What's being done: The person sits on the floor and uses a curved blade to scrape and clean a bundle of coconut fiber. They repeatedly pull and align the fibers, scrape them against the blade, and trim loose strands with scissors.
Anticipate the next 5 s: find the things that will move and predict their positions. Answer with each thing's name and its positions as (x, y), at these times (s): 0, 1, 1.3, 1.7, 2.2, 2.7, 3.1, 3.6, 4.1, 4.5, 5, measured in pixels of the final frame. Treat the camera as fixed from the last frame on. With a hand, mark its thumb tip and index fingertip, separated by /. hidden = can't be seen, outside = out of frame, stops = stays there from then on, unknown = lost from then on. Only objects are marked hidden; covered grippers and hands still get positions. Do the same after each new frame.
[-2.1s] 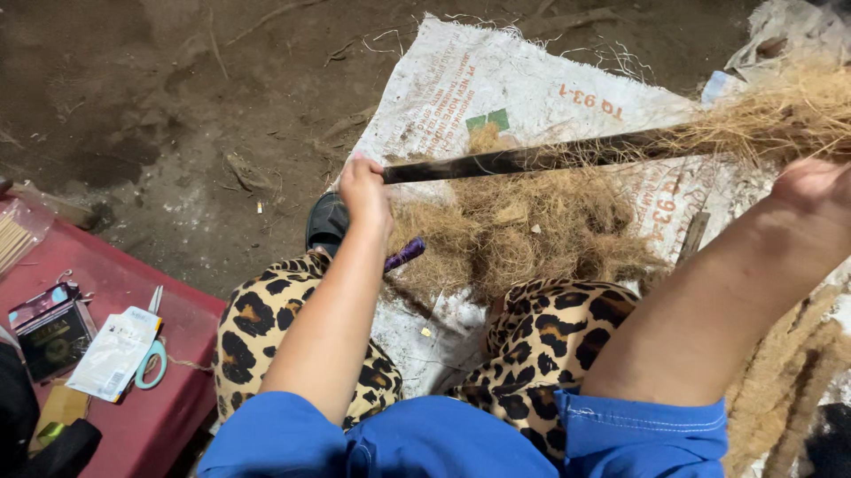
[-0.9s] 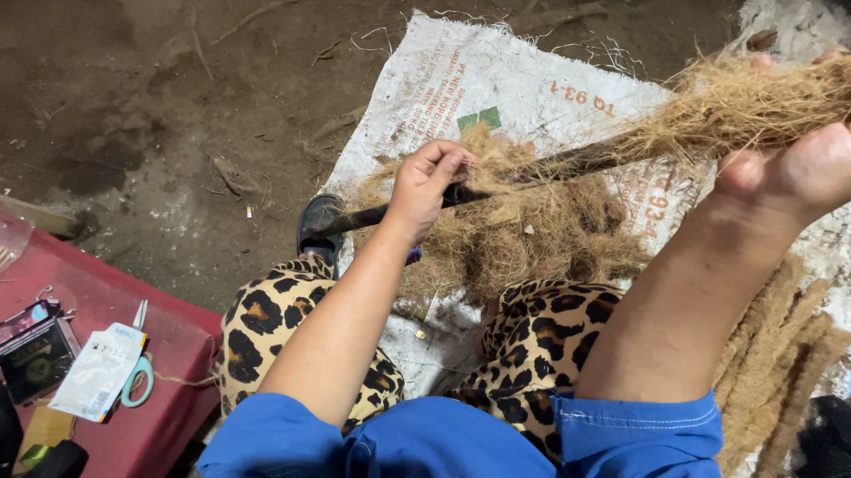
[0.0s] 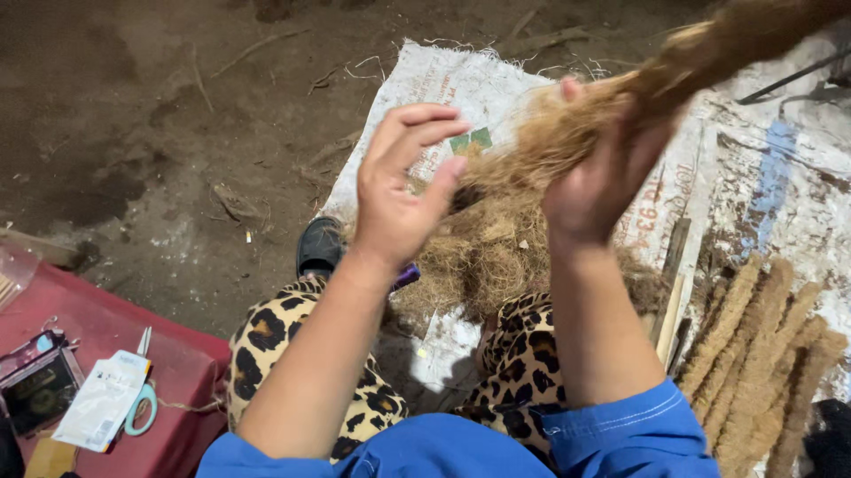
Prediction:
dark stick wrapped in coconut fiber: (578, 126) (478, 92) (461, 101) (419, 87) (410, 100) (414, 108) (421, 96) (427, 105) (455, 112) (462, 114) (485, 128)
left hand: (461, 162)/(461, 131) (420, 97)/(465, 51) (511, 146)/(433, 46) (446, 111)/(445, 99) (442, 135)/(433, 103) (443, 143)/(424, 98) (454, 122)/(443, 79) (462, 126)/(441, 91) (462, 125)/(445, 104) (483, 140)/(469, 108) (468, 124)/(469, 88)
right hand: (634, 107)/(665, 61) (461, 108)/(480, 80) (455, 131)/(457, 86) (438, 181)/(438, 117) (576, 81)/(566, 118) (510, 90)/(513, 120) (582, 68)/(576, 119) (433, 223)/(439, 232) (362, 218)/(372, 217) (365, 209)/(375, 211) (392, 181)/(402, 192)

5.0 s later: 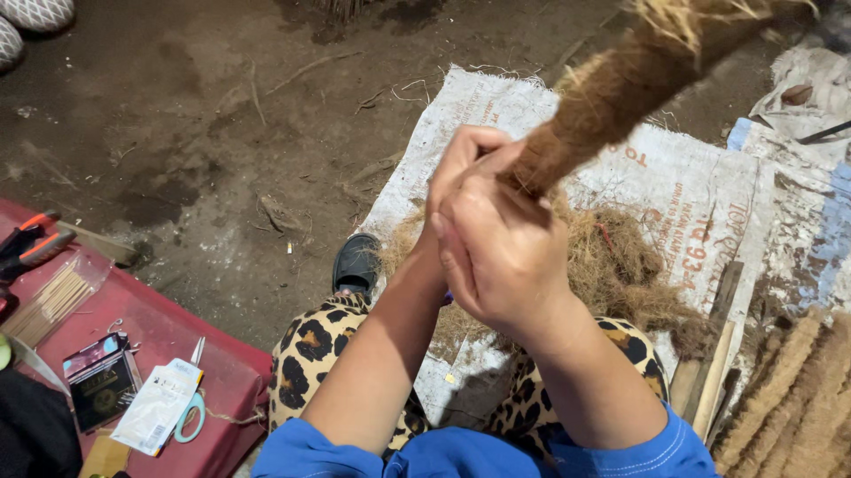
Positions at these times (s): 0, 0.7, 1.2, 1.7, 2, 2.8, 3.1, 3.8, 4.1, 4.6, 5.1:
dark stick wrapped in coconut fiber: (539, 162) (561, 153) (514, 196) (507, 183) (500, 171) (435, 187) (414, 194) (428, 191) (434, 184) (467, 182) (418, 145)
left hand: (521, 158)/(524, 122) (513, 193)/(532, 156) (465, 230)/(500, 159) (476, 224)/(504, 164) (498, 205)/(492, 161) (421, 234)/(439, 186) (399, 243)/(424, 185) (412, 235)/(422, 169) (416, 232)/(435, 184) (450, 221)/(460, 180) (448, 155)/(435, 125)
right hand: (445, 213)/(454, 226) (483, 202)/(486, 215) (464, 306)/(471, 302) (534, 274)/(532, 281) (609, 204)/(596, 226) (478, 190)/(465, 166) (478, 211)/(470, 162) (546, 161)/(544, 175) (510, 165)/(526, 180) (569, 115)/(592, 158) (526, 142)/(555, 178)

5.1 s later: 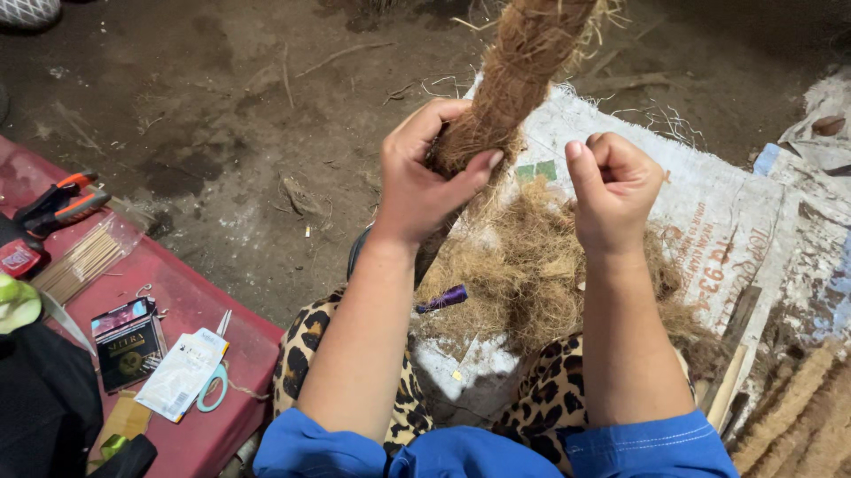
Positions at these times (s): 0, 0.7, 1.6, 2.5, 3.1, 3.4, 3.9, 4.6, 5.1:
dark stick wrapped in coconut fiber: (472, 139) (487, 140) (531, 147) (552, 138) (520, 202) (497, 177) (513, 162) (498, 150) (516, 141)
left hand: (501, 152)/(492, 121) (510, 159)/(485, 129) (546, 170)/(521, 124) (509, 181)/(537, 122) (503, 239)/(528, 178) (516, 201)/(502, 150) (534, 192)/(530, 142) (520, 172)/(502, 122) (540, 166)/(508, 118)
right hand: (573, 147)/(598, 186) (495, 218)/(527, 258) (469, 204)/(493, 218) (516, 180)/(531, 202) (526, 269)/(565, 270) (529, 225)/(553, 245) (572, 188)/(561, 195) (526, 206)/(524, 204) (517, 207)/(515, 208)

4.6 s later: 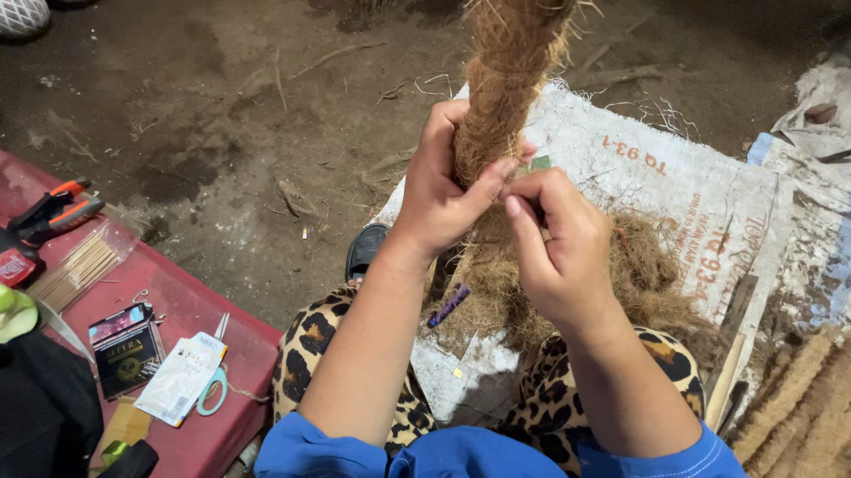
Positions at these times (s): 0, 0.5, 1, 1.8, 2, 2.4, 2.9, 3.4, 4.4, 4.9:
dark stick wrapped in coconut fiber: (485, 143) (503, 134) (481, 128) (484, 123) (479, 124) (442, 142) (352, 200) (285, 210) (331, 134) (326, 109)
left hand: (508, 165)/(488, 116) (528, 158)/(494, 111) (520, 150)/(486, 111) (493, 151)/(462, 97) (488, 150)/(478, 107) (446, 159)/(424, 90) (310, 175)/(374, 160) (267, 179)/(276, 196) (255, 84)/(229, 47) (189, 50)/(180, 32)
right hand: (515, 199)/(513, 197) (505, 200)/(503, 201) (482, 208)/(484, 196) (520, 218)/(489, 200) (529, 222)/(506, 213) (503, 232)/(486, 228) (441, 244)/(438, 239) (410, 243)/(416, 240) (457, 217)/(459, 207) (456, 300)/(436, 273)

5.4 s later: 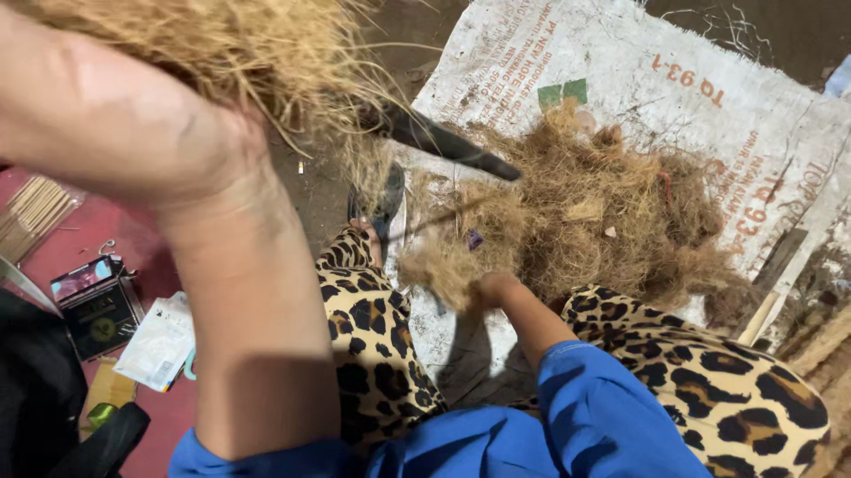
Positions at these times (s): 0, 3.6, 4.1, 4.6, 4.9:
dark stick wrapped in coconut fiber: (213, 40) hidden outside (84, 66) (107, 55)
purple thread cone: (473, 240) outside (504, 194) (672, 124) (661, 149)
right hand: (477, 301)/(477, 297) (609, 18)/outside (525, 195)/(516, 187) (700, 128)/(677, 109) (711, 128)/(714, 111)

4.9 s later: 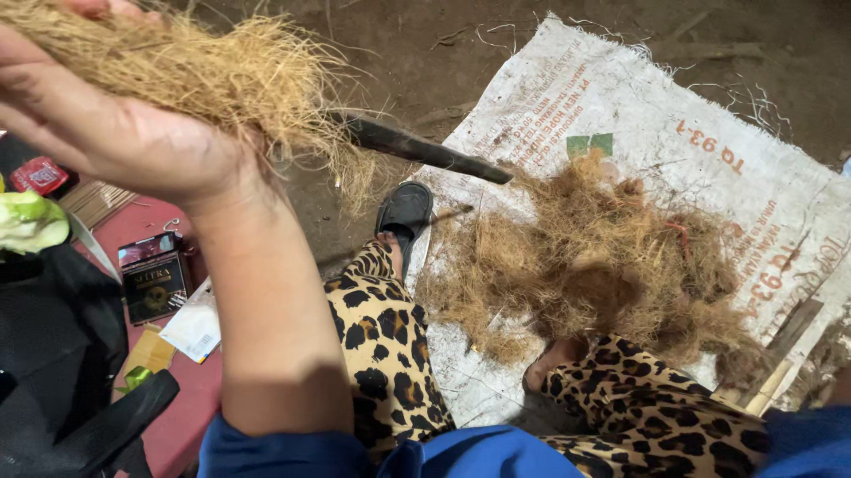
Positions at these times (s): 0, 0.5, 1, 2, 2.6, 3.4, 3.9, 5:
dark stick wrapped in coconut fiber: (193, 73) (203, 73) (206, 68) (223, 81) (227, 82) (237, 85) (258, 88) (316, 97)
purple thread cone: (689, 209) (670, 238) (655, 261) (460, 332) stops
left hand: outside/(32, 25) (24, 64)/(4, 29) (23, 74)/(10, 41) (37, 51)/(118, 39) (51, 42)/(130, 36) (64, 45)/(142, 35) (83, 43)/(154, 27) (152, 33)/(177, 8)
right hand: (741, 191)/(746, 175) (665, 250)/(662, 235) (678, 267)/(668, 249) (484, 217)/(498, 210) (442, 257)/(460, 281) (472, 302)/(507, 313) (509, 236)/(516, 232) (494, 217)/(505, 228)

